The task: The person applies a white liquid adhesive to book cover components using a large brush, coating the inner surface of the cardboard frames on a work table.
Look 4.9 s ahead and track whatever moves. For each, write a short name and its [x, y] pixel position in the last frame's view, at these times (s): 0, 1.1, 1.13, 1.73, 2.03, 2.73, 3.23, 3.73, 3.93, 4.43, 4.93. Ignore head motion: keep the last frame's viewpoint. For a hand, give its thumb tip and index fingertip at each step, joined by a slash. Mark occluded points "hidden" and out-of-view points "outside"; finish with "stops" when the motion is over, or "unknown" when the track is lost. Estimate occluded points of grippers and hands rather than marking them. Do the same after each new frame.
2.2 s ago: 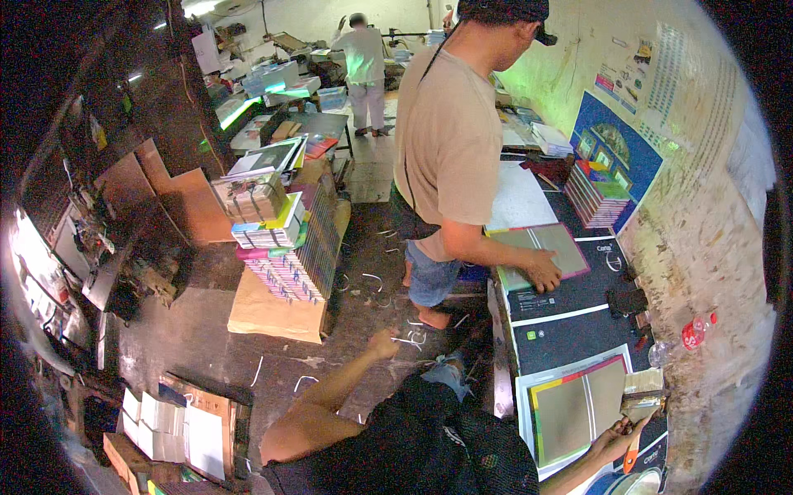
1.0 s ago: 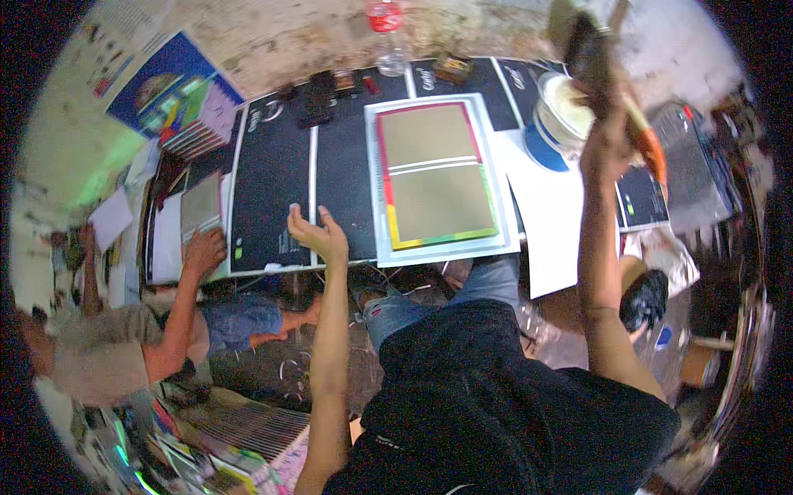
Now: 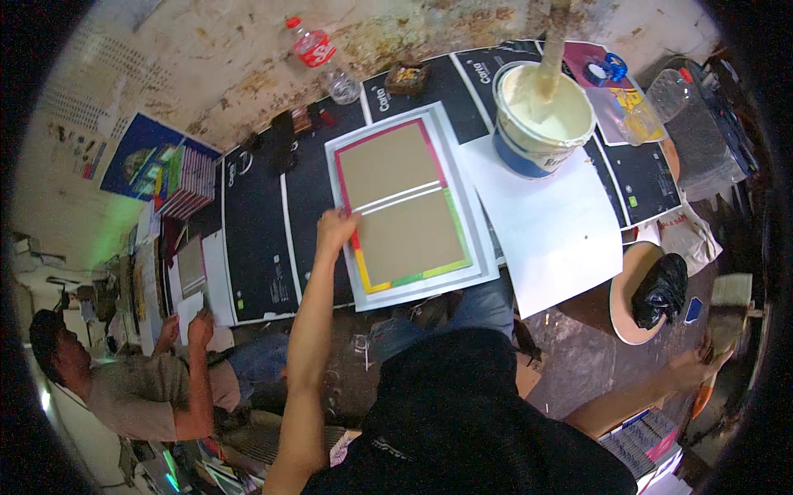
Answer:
wide brush with orange-tipped handle: [719, 346] [575, 69] [581, 67] [573, 83] [566, 50] [360, 114] [457, 127] [437, 152] [478, 145] [457, 84] [472, 136]
left hand: [364, 217]/[354, 220] [343, 321]/[334, 318] [340, 322]/[332, 317] [313, 356]/[301, 349] [311, 336]/[303, 324] [366, 234]/[375, 236] [385, 226]/[392, 232] [377, 228]/[388, 224] [383, 220]/[389, 213] [387, 224]/[396, 224] [390, 236]/[398, 243]
right hand: [717, 345]/[727, 340] [565, 68]/[579, 78] [569, 64]/[585, 78] [560, 66]/[570, 73] [516, 56]/[516, 51] [362, 116]/[366, 101] [440, 120]/[452, 122] [426, 147]/[436, 144] [470, 134]/[484, 128] [424, 128]/[429, 123] [429, 156]/[432, 155]

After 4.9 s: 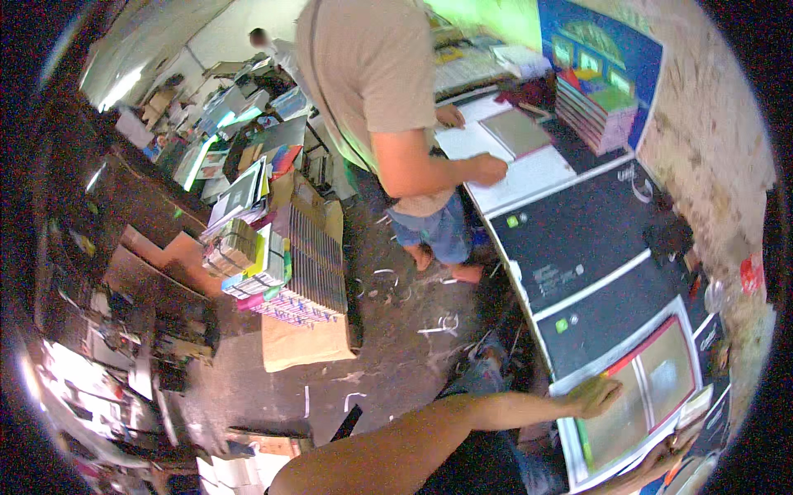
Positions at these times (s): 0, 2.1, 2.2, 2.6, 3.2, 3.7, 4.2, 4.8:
wide brush with orange-tipped handle: [685, 433] [642, 468] [649, 460] [628, 470] [666, 413] [702, 377] [719, 347] [678, 420]
left hand: [619, 391]/[608, 395] [621, 376]/[620, 366] [621, 376]/[621, 366] [616, 372]/[619, 363] [610, 376]/[608, 373] [616, 379]/[606, 382] stops
right hand: [675, 400]/[673, 399] [651, 484]/[661, 478] [651, 449]/[657, 443] [647, 468]/[648, 468] [668, 407]/[671, 405] [695, 376]/[703, 374] [707, 350]/[713, 349] [675, 410]/[678, 409]

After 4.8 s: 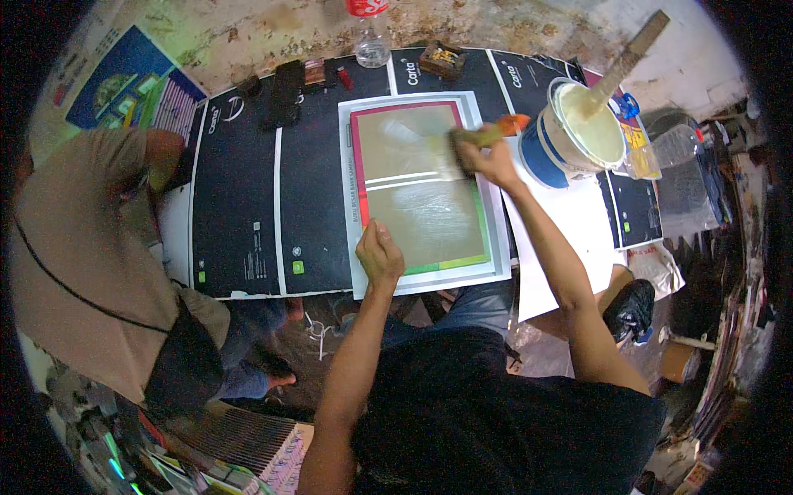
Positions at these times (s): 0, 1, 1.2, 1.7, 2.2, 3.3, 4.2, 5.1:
wide brush with orange-tipped handle: [483, 139] [493, 194] [486, 213] [476, 220] [551, 172] [467, 215] [565, 197] [483, 197]
left hand: [381, 224]/[383, 228] [386, 227]/[371, 217] [400, 216]/[396, 211] [390, 207]/[387, 199] [391, 207]/[389, 201] [399, 186]/[387, 173] [381, 214]/[378, 215] [374, 225]/[385, 238]
right hand: [465, 143]/[470, 136] [485, 186]/[499, 164] [475, 201]/[476, 185] [466, 218]/[456, 206] [558, 189]/[555, 173] [443, 207]/[445, 206] [557, 199]/[558, 191] [471, 199]/[478, 198]

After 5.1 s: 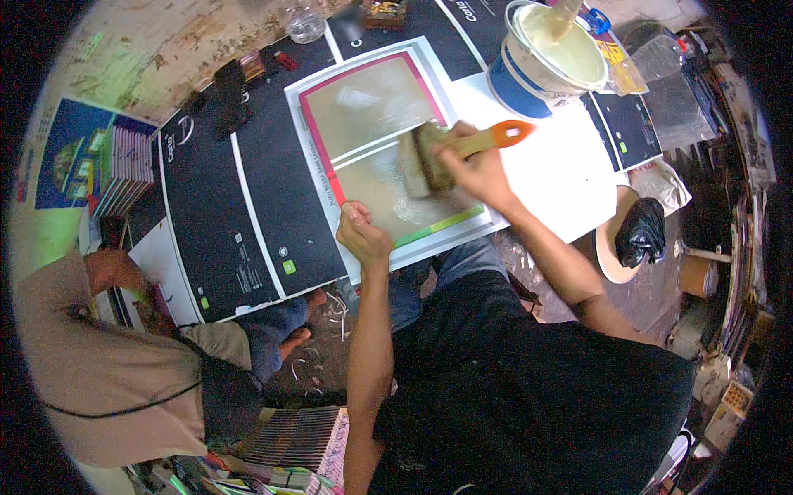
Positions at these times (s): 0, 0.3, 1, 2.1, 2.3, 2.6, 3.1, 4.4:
wide brush with orange-tipped handle: [456, 148] [532, 175] [457, 103] [346, 62] [326, 57] [311, 75] [365, 37] [504, 177]
left hand: [347, 208]/[365, 216] [345, 210]/[360, 217] [354, 207]/[368, 217] [370, 215]/[378, 221] [370, 212]/[378, 221] [372, 211]/[380, 221] [369, 211]/[377, 215] [356, 208]/[366, 218]
right hand: [442, 154]/[451, 150] [511, 172]/[517, 176] [455, 116]/[457, 104] [352, 69]/[341, 64] [325, 55]/[322, 52] [308, 69]/[301, 68] [367, 39]/[358, 23] [484, 175]/[495, 177]

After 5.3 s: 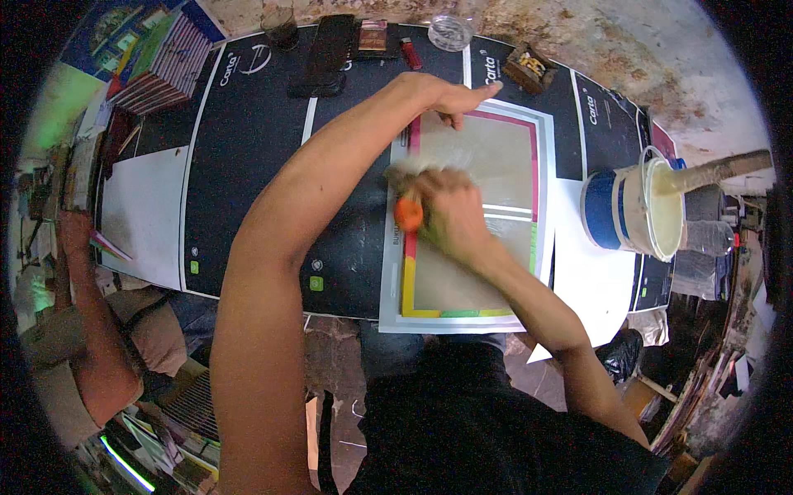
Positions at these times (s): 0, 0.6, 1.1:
wide brush with orange-tipped handle: [419, 193] [467, 214] [431, 266]
left hand: [503, 92]/[462, 121] [506, 103]/[471, 112] [515, 115]/[471, 114]
right hand: [430, 203]/[419, 178] [464, 236]/[455, 203] [442, 281]/[430, 254]

